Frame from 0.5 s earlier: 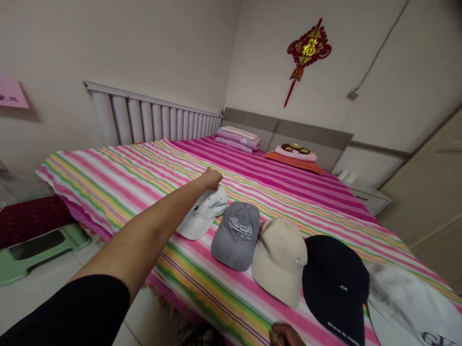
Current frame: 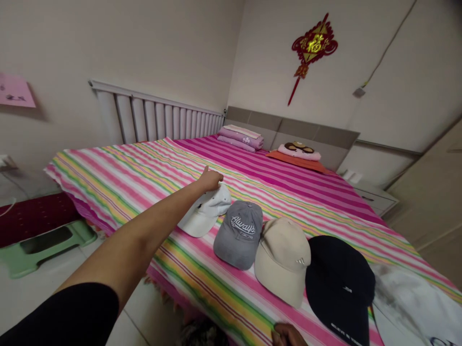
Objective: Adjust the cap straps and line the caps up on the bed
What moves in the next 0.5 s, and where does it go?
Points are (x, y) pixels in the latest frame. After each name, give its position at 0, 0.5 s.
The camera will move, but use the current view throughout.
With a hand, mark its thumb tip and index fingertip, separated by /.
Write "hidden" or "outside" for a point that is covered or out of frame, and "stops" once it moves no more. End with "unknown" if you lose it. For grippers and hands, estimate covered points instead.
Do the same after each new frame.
left hand: (219, 186)/(221, 183) (181, 227)/(178, 227)

